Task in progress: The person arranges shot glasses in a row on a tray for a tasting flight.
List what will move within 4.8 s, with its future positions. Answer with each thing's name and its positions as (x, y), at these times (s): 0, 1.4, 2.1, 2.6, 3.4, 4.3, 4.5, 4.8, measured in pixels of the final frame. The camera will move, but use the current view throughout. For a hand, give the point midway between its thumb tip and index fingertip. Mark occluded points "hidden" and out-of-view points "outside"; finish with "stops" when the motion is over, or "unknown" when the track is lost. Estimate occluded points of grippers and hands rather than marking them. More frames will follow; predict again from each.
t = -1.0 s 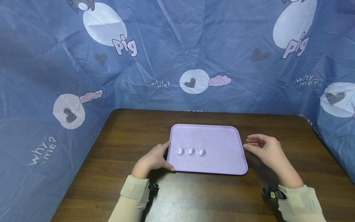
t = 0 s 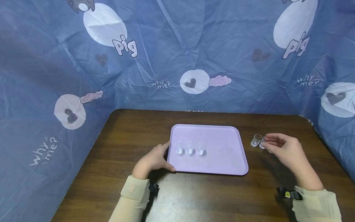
clear shot glass: (274, 146) (274, 146) (274, 146) (274, 146) (279, 144) (270, 141) (265, 143) (253, 145)
right hand: (257, 138) (272, 142) (268, 145) (268, 145) (272, 142) (263, 140) (258, 141) (247, 144)

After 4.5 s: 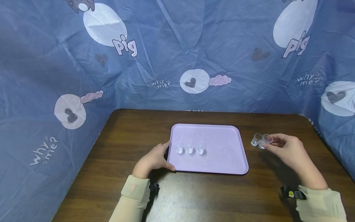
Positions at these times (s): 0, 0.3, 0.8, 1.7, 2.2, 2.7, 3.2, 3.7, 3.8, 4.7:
clear shot glass: (266, 142) (253, 145) (237, 144) (216, 147) (214, 148) stops
right hand: (259, 141) (247, 143) (232, 143) (212, 146) (210, 147) (210, 147) (215, 146) (227, 142) (229, 141) (255, 135)

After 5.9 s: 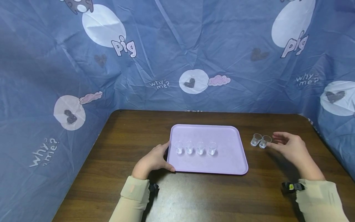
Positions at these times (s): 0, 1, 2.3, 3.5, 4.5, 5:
clear shot glass: (265, 142) (265, 142) (269, 140) (250, 140) (230, 147) (226, 148)
right hand: (263, 137) (258, 141) (262, 138) (244, 139) (225, 145) (221, 146)

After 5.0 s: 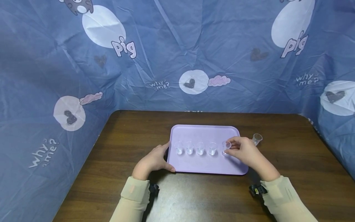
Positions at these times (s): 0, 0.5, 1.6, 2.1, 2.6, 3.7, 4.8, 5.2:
right hand: (221, 146) (220, 147) (221, 147) (230, 143) (240, 138) (255, 132) (251, 138) (249, 139)

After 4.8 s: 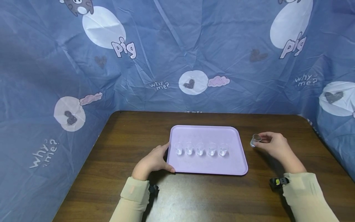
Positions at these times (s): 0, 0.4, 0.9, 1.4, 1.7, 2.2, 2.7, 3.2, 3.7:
clear shot glass: (255, 141) (255, 140) (254, 140) (255, 141) (255, 141) (251, 140) (244, 143) (237, 146) (235, 149)
right hand: (250, 139) (249, 139) (248, 139) (249, 140) (248, 140) (246, 139) (237, 141) (232, 145) (230, 148)

